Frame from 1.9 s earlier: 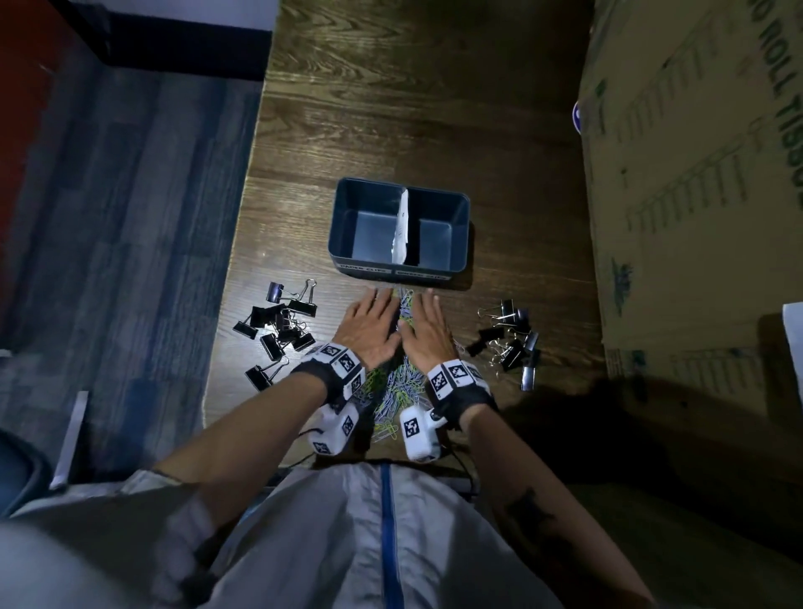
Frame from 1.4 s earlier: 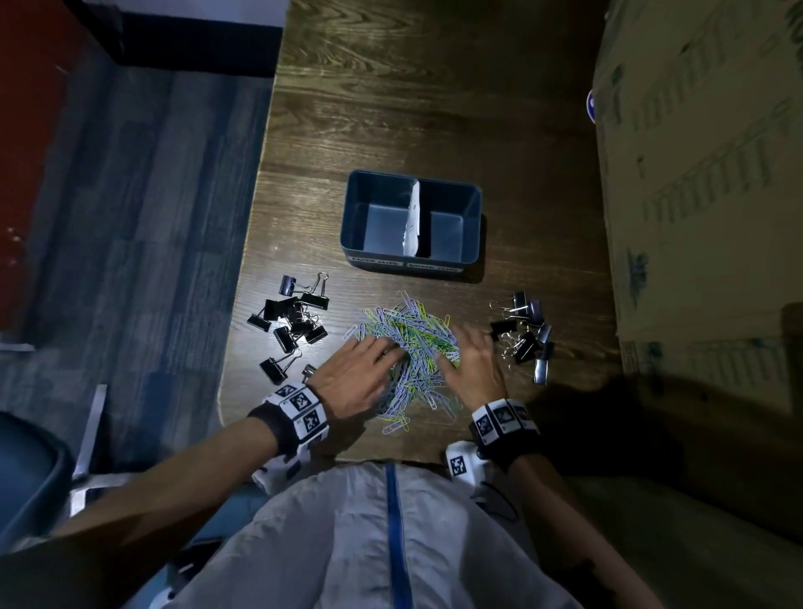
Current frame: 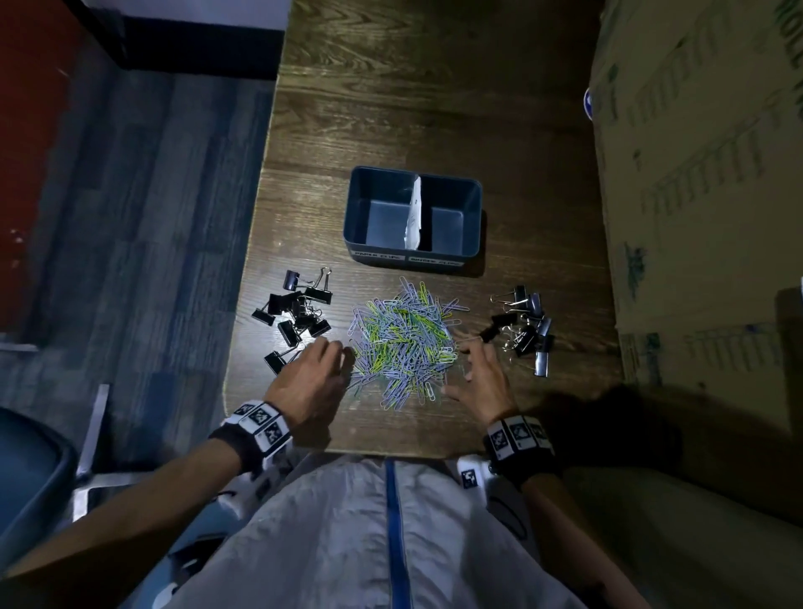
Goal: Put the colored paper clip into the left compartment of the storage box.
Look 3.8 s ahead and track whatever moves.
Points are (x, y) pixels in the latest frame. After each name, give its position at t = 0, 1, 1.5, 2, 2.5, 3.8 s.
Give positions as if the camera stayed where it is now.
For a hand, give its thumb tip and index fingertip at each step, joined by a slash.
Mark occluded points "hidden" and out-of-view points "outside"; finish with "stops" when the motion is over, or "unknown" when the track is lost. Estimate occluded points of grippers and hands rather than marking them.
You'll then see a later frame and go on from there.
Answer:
pile of colored paper clips: (401, 343) (404, 340) (409, 337) (408, 340) (420, 357) (412, 354)
left hand: (341, 387)/(340, 357) (393, 412)/(377, 392) (401, 393)/(376, 323) (397, 370)/(406, 311) (430, 327)/(417, 281) (381, 342)/(386, 345)
right hand: (438, 393)/(455, 349) (439, 361)/(461, 336) (434, 336)/(460, 293) (412, 372)/(411, 321) (418, 367)/(453, 326) (450, 342)/(433, 344)

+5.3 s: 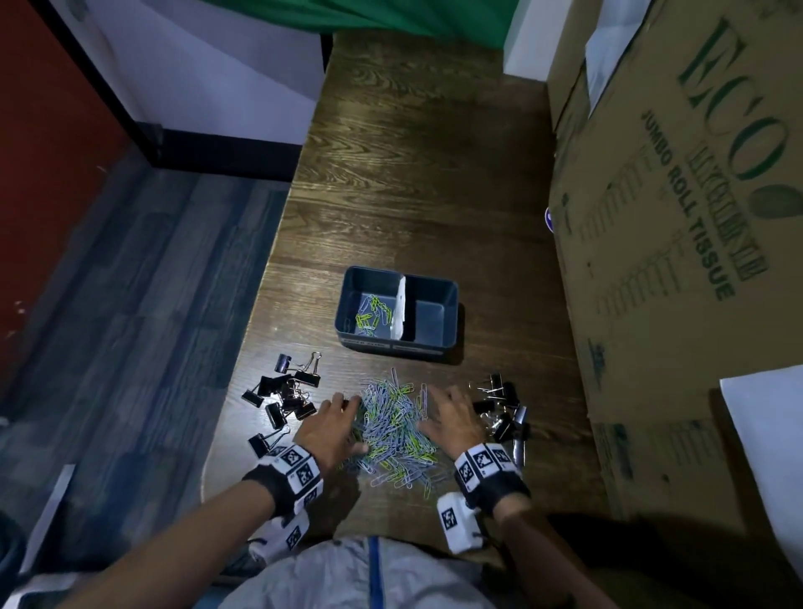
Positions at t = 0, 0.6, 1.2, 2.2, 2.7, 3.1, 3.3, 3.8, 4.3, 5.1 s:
bunch of colored paper clips: hidden hidden hidden hidden hidden hidden hidden (360, 364) (361, 299) hidden
bunch of colored paper clips: hidden hidden hidden hidden hidden hidden hidden (427, 410) (409, 345) hidden
left hand: (368, 448)/(359, 396) (367, 428)/(374, 427) (372, 376)/(372, 377) (347, 429)/(350, 401) (374, 462)/(367, 414) (360, 438)/(368, 435) (352, 433)/(365, 435) (362, 357)/(366, 357) (365, 290)/(366, 282) (356, 435)/(375, 407)
right hand: (418, 425)/(426, 386) (414, 426)/(405, 405) (428, 413)/(419, 410) (407, 377)/(404, 365) (408, 442)/(422, 404) (408, 435)/(408, 411) (421, 424)/(411, 411) (431, 405)/(424, 409) (415, 341)/(408, 341) (405, 449)/(407, 401)

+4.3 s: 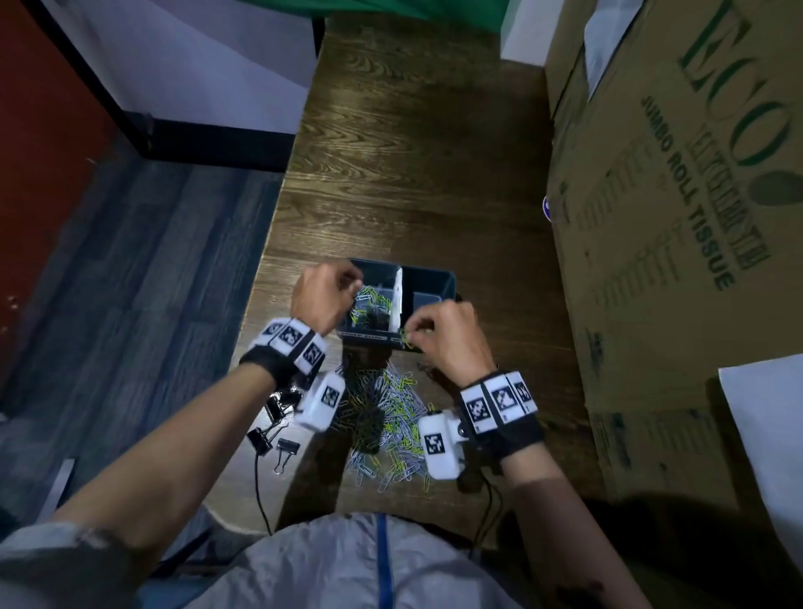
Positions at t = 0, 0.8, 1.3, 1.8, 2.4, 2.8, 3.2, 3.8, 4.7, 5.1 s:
bunch of colored paper clips: hidden hidden (420, 411) (419, 384) (400, 336) hidden hidden hidden hidden hidden
left hand: (361, 282)/(362, 274) (355, 428)/(373, 399) (352, 404)/(362, 408) (366, 296)/(366, 283) (349, 416)/(344, 395) (338, 448)/(345, 406) (369, 433)/(370, 384) (356, 407)/(369, 406) (349, 394)/(356, 382) (396, 422)/(399, 366)
right hand: (412, 333)/(405, 334) (404, 441)/(406, 393) (426, 414)/(418, 412) (426, 387)/(423, 388) (402, 342)/(399, 335) (434, 459)/(427, 411) (399, 441)/(411, 391) (422, 415)/(413, 401) (382, 303)/(380, 288) (402, 436)/(409, 380)

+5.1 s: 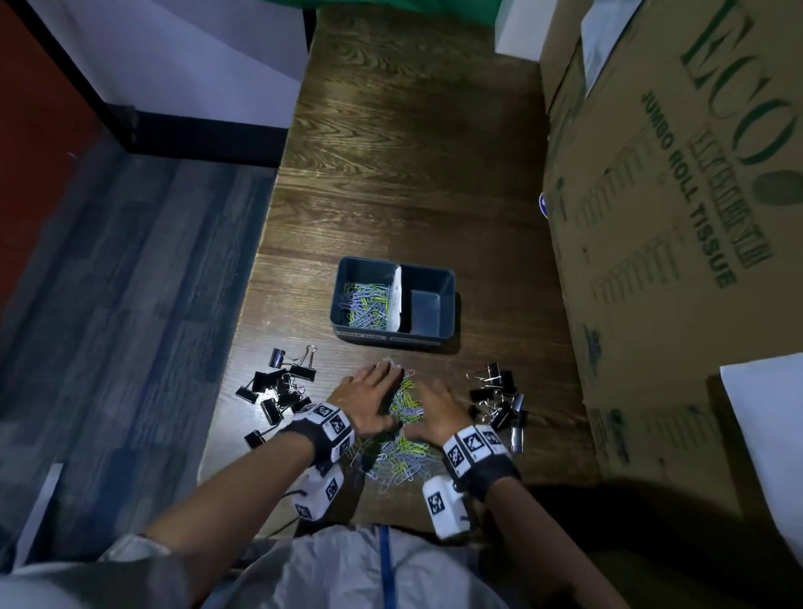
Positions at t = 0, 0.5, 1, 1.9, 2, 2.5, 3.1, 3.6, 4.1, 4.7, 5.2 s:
pile of colored paper clips: (399, 429) (390, 430) (385, 429) (385, 429) (385, 429) (385, 429) (385, 421) (386, 413) (384, 406) (383, 419) (383, 419)
bunch of colored paper clips: hidden hidden hidden hidden hidden hidden hidden hidden hidden (364, 368) (374, 294)
bunch of colored paper clips: hidden hidden hidden hidden hidden hidden hidden hidden hidden (426, 413) (400, 359)
left hand: (396, 422)/(398, 366) (366, 408)/(382, 401) (361, 368)/(372, 354) (348, 371)/(358, 359) (346, 394)/(351, 380) (345, 440)/(350, 411) (364, 493)/(345, 477) (375, 453)/(357, 411) (363, 432)/(368, 410) (358, 375)/(362, 372) (376, 297)/(372, 274)
right hand: (403, 436)/(409, 379) (413, 430)/(404, 404) (418, 413)/(415, 413) (381, 300)/(384, 286) (388, 312)/(387, 301) (422, 462)/(420, 409) (424, 479)/(434, 464) (400, 449)/(411, 389) (408, 433)/(399, 402) (423, 417)/(416, 419) (407, 356)/(402, 361)

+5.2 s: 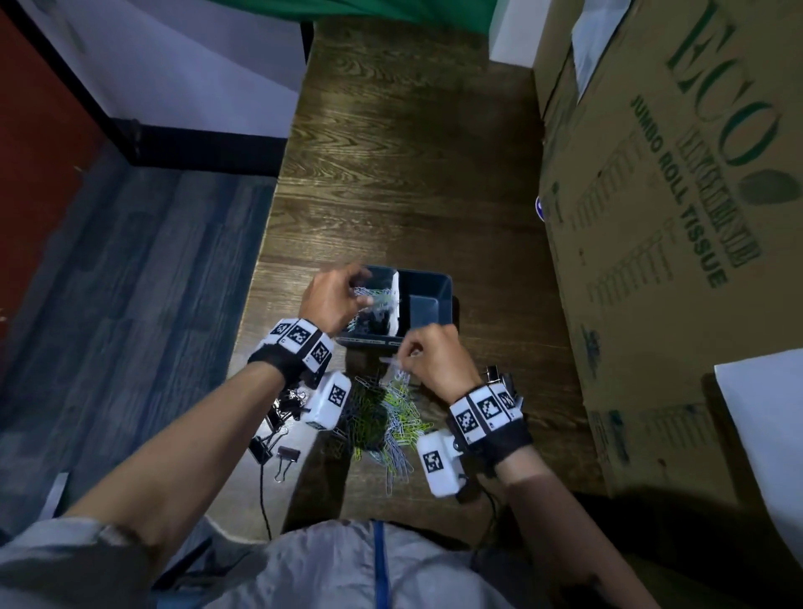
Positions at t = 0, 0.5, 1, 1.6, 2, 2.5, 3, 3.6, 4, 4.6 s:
bunch of colored paper clips: (398, 363) (388, 308) hidden hidden hidden hidden hidden hidden hidden hidden
bunch of colored paper clips: hidden hidden hidden hidden (410, 412) (418, 395) (383, 287) hidden hidden hidden
left hand: (374, 303)/(370, 280) (364, 392)/(358, 376) (392, 445)/(387, 400) (353, 437)/(366, 401) (354, 416)/(358, 415) (373, 310)/(375, 296) (353, 381)/(359, 371) (340, 461)/(341, 423) (359, 441)/(357, 435) (366, 432)/(367, 417)
right hand: (404, 360)/(400, 365) (382, 311)/(382, 300) (398, 422)/(398, 368) (403, 435)/(396, 398) (408, 423)/(400, 412) (414, 399)/(411, 403) (382, 287)/(380, 281) (418, 459)/(419, 405) (398, 446)/(402, 399) (396, 431)/(388, 407)

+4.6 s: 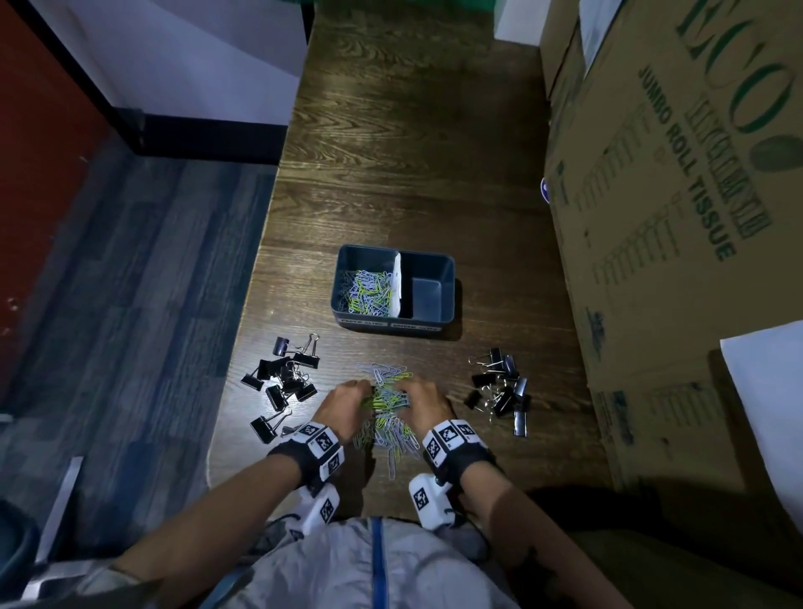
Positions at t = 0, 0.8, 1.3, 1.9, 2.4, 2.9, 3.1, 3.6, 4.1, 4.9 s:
bunch of colored paper clips: hidden (407, 346) (389, 278) hidden hidden hidden hidden hidden hidden hidden
bunch of colored paper clips: hidden hidden hidden hidden hidden (364, 326) (373, 280) hidden hidden hidden
left hand: (369, 413)/(370, 398) (374, 289)/(371, 278) (349, 391)/(356, 378) (370, 429)/(377, 387) (353, 417)/(372, 404) (361, 332)/(365, 331) (370, 283)/(370, 277) (342, 380)/(352, 376) (372, 421)/(381, 374) (354, 456)/(334, 438)
right hand: (398, 412)/(391, 388) (403, 351)/(399, 348) (386, 288)/(380, 272) (400, 437)/(402, 387) (422, 411)/(402, 400) (416, 396)/(411, 388) (413, 375)/(406, 371) (371, 279)/(373, 258) (407, 389)/(408, 373) (408, 460)/(418, 432)

